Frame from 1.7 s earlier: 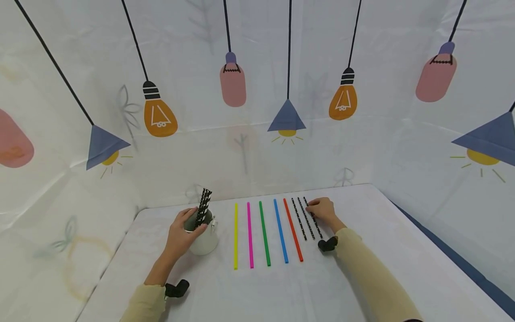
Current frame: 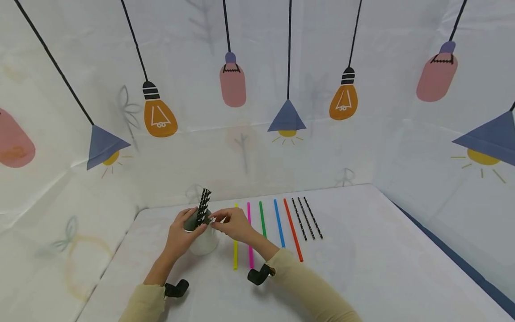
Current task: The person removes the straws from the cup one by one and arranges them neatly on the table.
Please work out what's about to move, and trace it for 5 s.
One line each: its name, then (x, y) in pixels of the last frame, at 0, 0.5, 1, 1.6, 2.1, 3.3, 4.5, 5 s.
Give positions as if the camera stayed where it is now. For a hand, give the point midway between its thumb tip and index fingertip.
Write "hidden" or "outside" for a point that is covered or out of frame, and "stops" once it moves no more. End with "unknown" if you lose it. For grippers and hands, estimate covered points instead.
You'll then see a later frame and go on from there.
black patterned straw: (207, 224) (212, 218) (237, 194) (292, 197) (313, 201) (325, 215) (320, 215) (319, 215)
right hand: (208, 225) (213, 215) (247, 185) (301, 174) (316, 181) (321, 201) (316, 204) (315, 204)

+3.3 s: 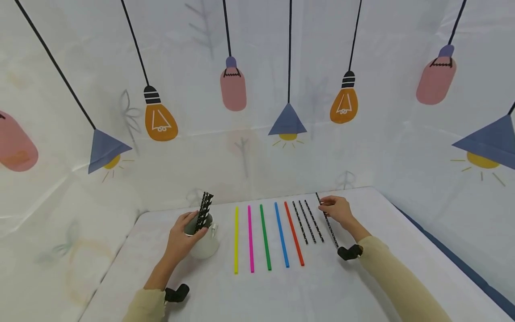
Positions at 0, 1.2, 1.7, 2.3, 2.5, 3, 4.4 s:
right hand: (323, 205) (318, 208) (316, 208) (317, 208) (316, 208) (316, 208) (244, 196)

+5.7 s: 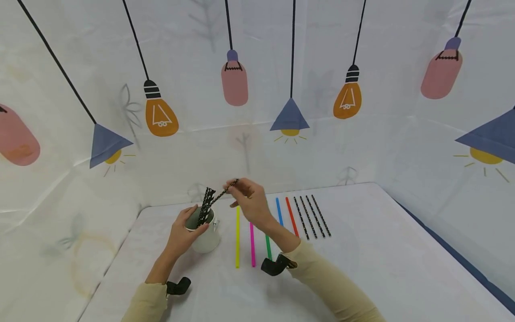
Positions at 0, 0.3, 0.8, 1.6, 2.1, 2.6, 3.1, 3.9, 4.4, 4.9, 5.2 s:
black patterned straw: (219, 197) (266, 193) (307, 195) (334, 208) (333, 213) (331, 216) stops
right hand: (227, 188) (271, 162) (309, 174) (332, 194) (330, 202) (328, 205) (326, 205) (325, 205) (325, 205) (325, 204) (317, 199)

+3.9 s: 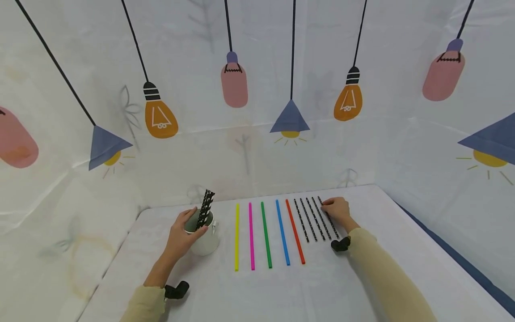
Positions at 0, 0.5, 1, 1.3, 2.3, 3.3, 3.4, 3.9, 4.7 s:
black and white striped straw: hidden hidden hidden hidden (205, 210) (206, 210) (207, 209) (221, 192) (290, 195)
right hand: (326, 208) (326, 208) (326, 207) (318, 201) (229, 201) (208, 205) (209, 203) (229, 176) (289, 175)

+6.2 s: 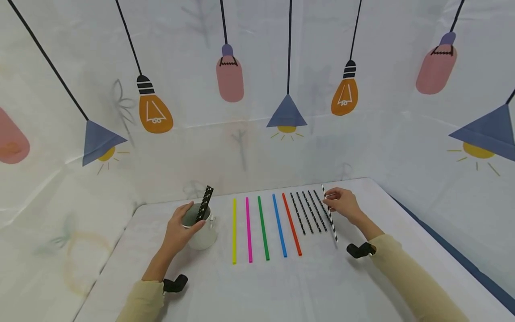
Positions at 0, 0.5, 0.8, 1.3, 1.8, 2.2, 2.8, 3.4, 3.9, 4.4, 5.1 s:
right hand: (327, 199) (332, 195) (330, 196) (328, 197) (327, 199) (328, 200) (327, 201) (327, 201) (328, 201) (328, 201) (279, 178)

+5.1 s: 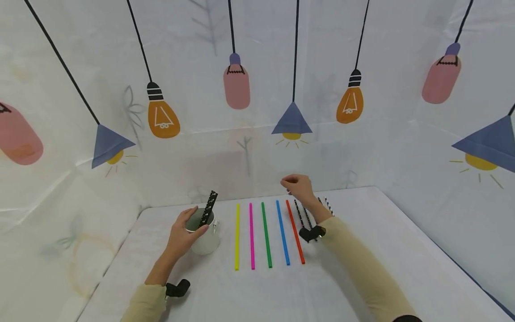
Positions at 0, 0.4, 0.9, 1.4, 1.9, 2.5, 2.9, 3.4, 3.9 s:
plain black straw: hidden hidden (209, 209) (209, 209) (211, 207) (224, 186) (243, 184) (277, 190) (311, 198)
right hand: (283, 183) (245, 190) (214, 199) (211, 205) (211, 201) (234, 174) (252, 167) (282, 172) (312, 179)

